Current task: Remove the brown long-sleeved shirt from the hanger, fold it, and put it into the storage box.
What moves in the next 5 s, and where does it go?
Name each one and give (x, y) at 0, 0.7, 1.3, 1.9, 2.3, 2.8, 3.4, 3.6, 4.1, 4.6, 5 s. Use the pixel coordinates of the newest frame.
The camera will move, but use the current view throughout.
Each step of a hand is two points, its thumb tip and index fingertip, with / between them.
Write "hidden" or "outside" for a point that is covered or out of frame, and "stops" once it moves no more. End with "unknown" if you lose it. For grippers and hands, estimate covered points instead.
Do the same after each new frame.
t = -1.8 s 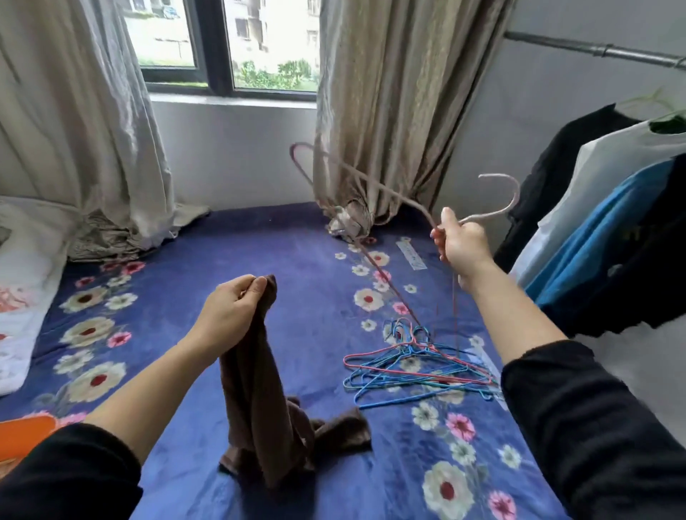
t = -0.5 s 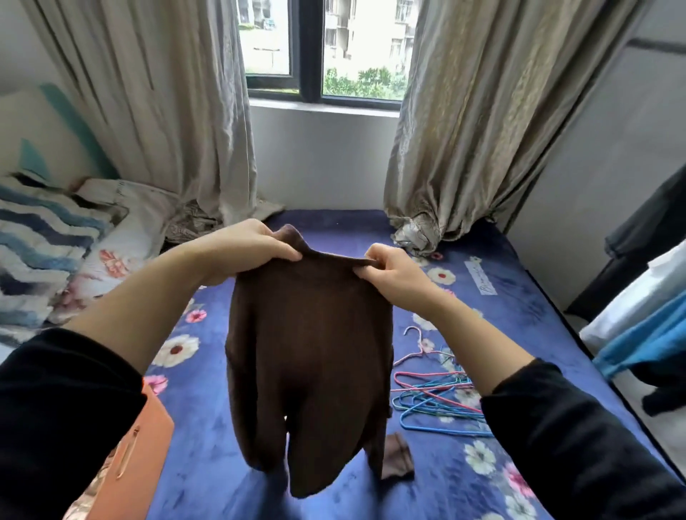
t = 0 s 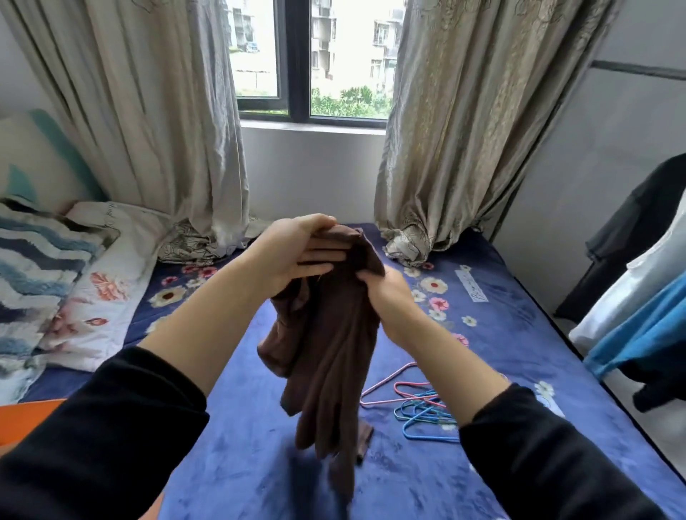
brown long-sleeved shirt: (327, 343) (372, 333) (331, 341) (309, 322) (305, 249) (301, 407) (303, 418) (301, 439) (296, 437) (300, 438) (299, 433)
left hand: (334, 223)/(350, 235) (337, 332)/(336, 329) (243, 317)/(263, 310) (196, 267)/(199, 270) (198, 226)/(203, 209) (206, 494)/(217, 453) outside/(270, 501) outside (336, 503)/(338, 485) (376, 484)/(368, 458) (357, 464)/(369, 448)
right hand: (357, 275)/(348, 270) (388, 212)/(381, 226) (463, 308)/(457, 303) (433, 265)/(417, 258) (430, 224)/(417, 214) (413, 461)/(399, 442) (346, 518)/(345, 499) outside (408, 435)/(407, 431) (411, 399)/(416, 400) (338, 392)/(332, 372)

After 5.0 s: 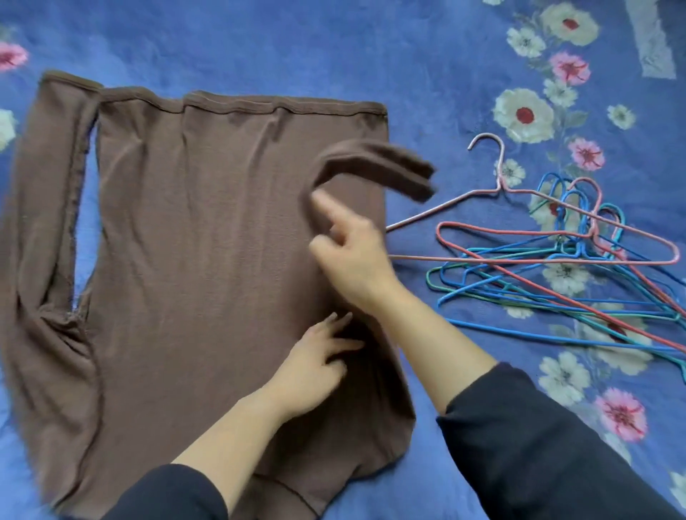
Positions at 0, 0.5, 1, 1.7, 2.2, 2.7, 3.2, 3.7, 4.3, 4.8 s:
brown long-sleeved shirt: (230, 300) (231, 303) (236, 302) (234, 301) (215, 305) (269, 286) (245, 286) (208, 291) (241, 281) (265, 288)
left hand: (339, 359)/(366, 333) (284, 268)/(256, 195) (125, 104)/(130, 125) (104, 199)/(92, 179) (47, 197)/(39, 192) (173, 338)/(171, 276) (113, 371)/(110, 349) (66, 389)/(73, 349) (141, 433)/(155, 357) (137, 453)/(140, 408)
right hand: (315, 238)/(308, 191) (324, 355)/(334, 311) (352, 348)/(332, 284) (286, 311)/(292, 294) (224, 305)/(223, 253) (241, 234)/(254, 214) (167, 223)/(178, 205) (138, 90)/(139, 80) (290, 82)/(276, 93) (336, 242)/(334, 226)

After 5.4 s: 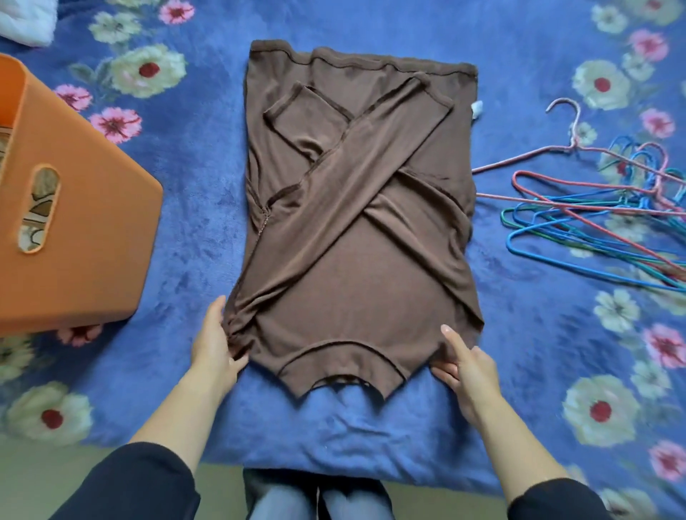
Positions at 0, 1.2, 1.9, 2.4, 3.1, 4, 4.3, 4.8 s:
brown long-sleeved shirt: (359, 220) (360, 180) (360, 190) (352, 315) (302, 300) (294, 310) stops
left hand: (229, 295)/(240, 306) (235, 89)/(242, 91) (249, 241)/(246, 240) (245, 388)/(238, 382) (230, 313)/(267, 313) (242, 347)/(231, 333) (247, 338)/(205, 310) (252, 342)/(225, 301)
right hand: (437, 332)/(447, 344) (505, 126)/(502, 122) (480, 258)/(489, 253) (462, 375)/(465, 371) (286, 360)/(281, 297) (322, 364)/(339, 356) (322, 375)/(333, 376) (327, 368)/(341, 348)

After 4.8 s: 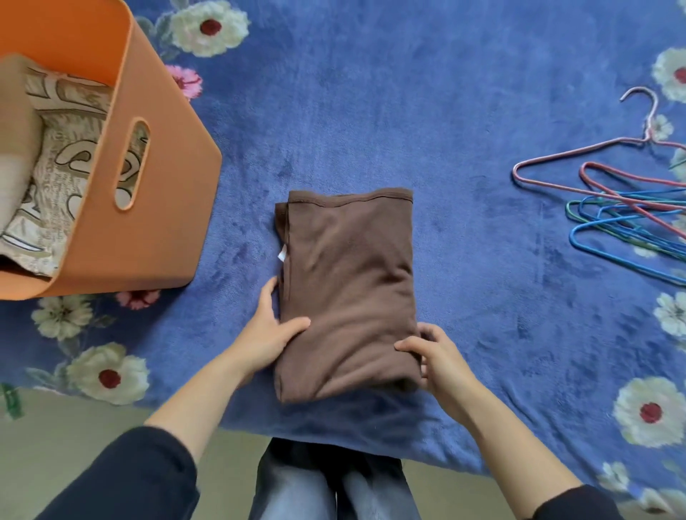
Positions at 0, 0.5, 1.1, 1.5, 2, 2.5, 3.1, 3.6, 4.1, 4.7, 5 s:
brown long-sleeved shirt: (347, 292) (335, 229) (357, 198) (363, 207) (353, 205) (344, 200) (364, 226) (377, 239) hidden outside outside
left hand: (315, 316)/(281, 273) (264, 252)/(269, 254) (276, 172)/(284, 177) (316, 198)/(304, 209) (292, 197)/(277, 202) (248, 218)/(263, 234) (295, 208)/(282, 225) (346, 276)/(347, 270) outside outside (81, 234)/(33, 148)
right hand: (390, 346)/(399, 329) (412, 229)/(407, 222) (421, 207)/(425, 217) (414, 189)/(423, 195) (421, 193)/(423, 205) (423, 198)/(421, 236) (453, 240)/(435, 276) (410, 235)/(400, 231) outside (44, 119)/(67, 49) (98, 197)/(72, 89)

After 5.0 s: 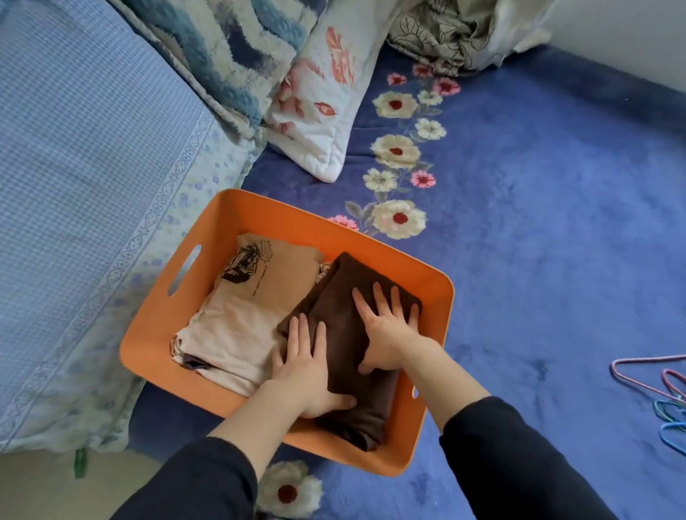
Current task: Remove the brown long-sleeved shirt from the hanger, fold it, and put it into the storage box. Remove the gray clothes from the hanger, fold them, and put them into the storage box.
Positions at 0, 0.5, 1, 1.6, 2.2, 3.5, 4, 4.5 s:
left hand: (357, 397)/(318, 317) (349, 390)/(315, 319) (532, 492)/(515, 425) outside unknown
right hand: (364, 366)/(355, 285) (376, 357)/(363, 305) outside/(627, 517) outside unknown

